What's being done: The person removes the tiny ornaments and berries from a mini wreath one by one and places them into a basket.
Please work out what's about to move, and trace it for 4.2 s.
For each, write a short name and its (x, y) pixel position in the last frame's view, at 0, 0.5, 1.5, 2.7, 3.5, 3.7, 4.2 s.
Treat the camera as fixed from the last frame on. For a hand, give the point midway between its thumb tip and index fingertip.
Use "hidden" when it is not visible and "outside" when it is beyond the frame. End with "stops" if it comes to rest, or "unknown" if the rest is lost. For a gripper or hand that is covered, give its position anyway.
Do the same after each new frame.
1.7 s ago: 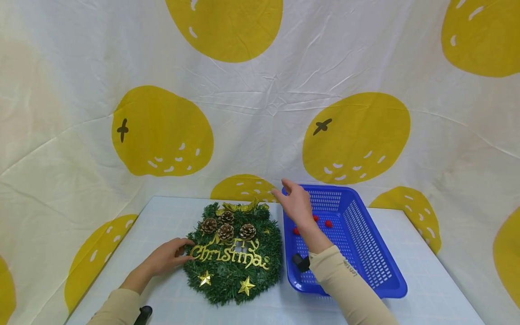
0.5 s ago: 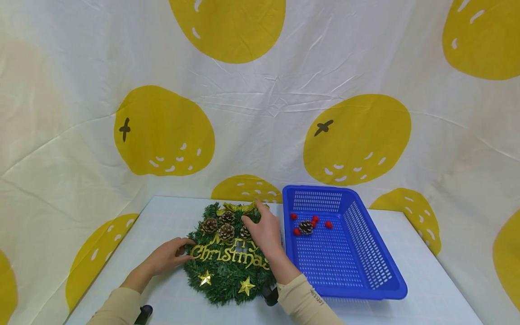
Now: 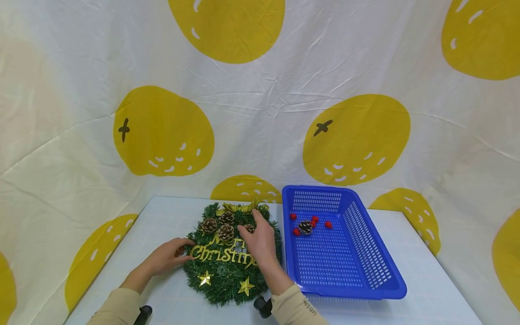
white-tipped pine cone: (248, 230) (247, 232) (246, 233) (245, 226) (247, 212) (252, 204) (269, 188)
right hand: (244, 219) (244, 230) (242, 234) (242, 226) (242, 210) (246, 201) (264, 186)

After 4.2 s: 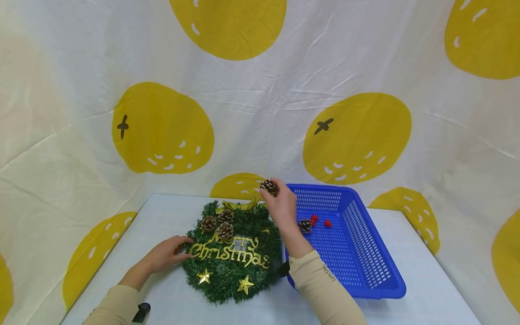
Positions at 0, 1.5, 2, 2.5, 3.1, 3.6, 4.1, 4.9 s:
white-tipped pine cone: (269, 187) (297, 184) (303, 186) (311, 192) (313, 200) (314, 202) (305, 212) (305, 212)
right hand: (264, 184) (291, 183) (300, 185) (308, 192) (310, 202) (311, 205) (311, 207) (301, 192)

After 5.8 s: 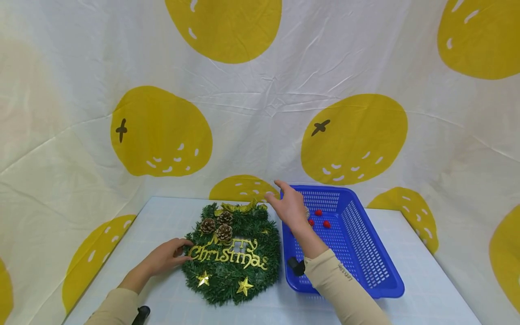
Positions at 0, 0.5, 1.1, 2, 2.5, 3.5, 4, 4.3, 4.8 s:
white-tipped pine cone: (224, 232) (224, 232) (224, 232) (224, 232) (224, 234) (224, 235) (224, 233) (226, 229) (233, 219)
right hand: (269, 188) (253, 195) (237, 207) (221, 230) (220, 236) (218, 236) (220, 234) (223, 231) (229, 220)

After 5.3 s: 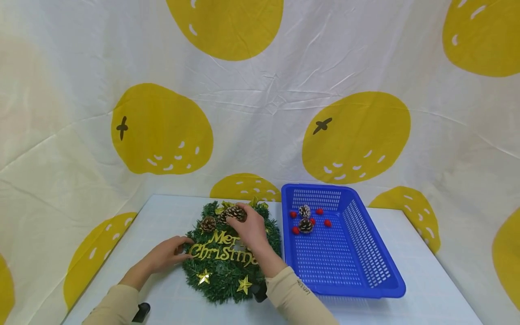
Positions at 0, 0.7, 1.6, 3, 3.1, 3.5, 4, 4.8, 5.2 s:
white-tipped pine cone: (236, 213) (251, 197) (280, 187) (309, 193) (310, 195) (312, 198) (326, 227) stops
right hand: (230, 211) (244, 195) (275, 186) (304, 192) (306, 194) (309, 201) (311, 203) (301, 192) (284, 186)

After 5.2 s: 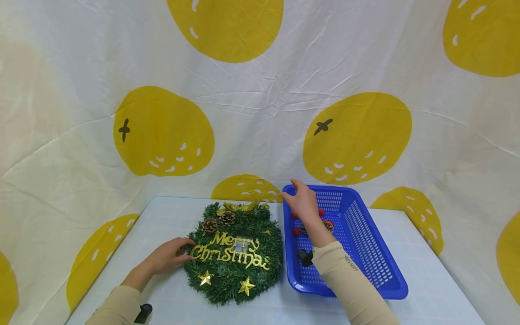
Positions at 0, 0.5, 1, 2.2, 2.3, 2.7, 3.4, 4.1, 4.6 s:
right hand: (285, 186) (260, 187) (243, 193) (227, 209) (227, 210) (227, 213) (222, 214) (221, 219) (222, 221)

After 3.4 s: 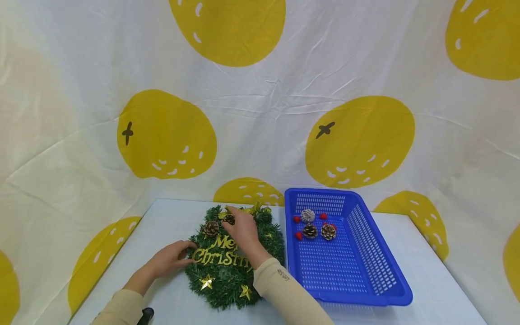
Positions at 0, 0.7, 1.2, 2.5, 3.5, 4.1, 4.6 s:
white-tipped pine cone: (229, 220) (228, 223) (228, 222) (233, 208) (259, 187) (280, 183) (290, 183)
right hand: (223, 217) (223, 222) (223, 223) (228, 207) (254, 186) (276, 182) (286, 182)

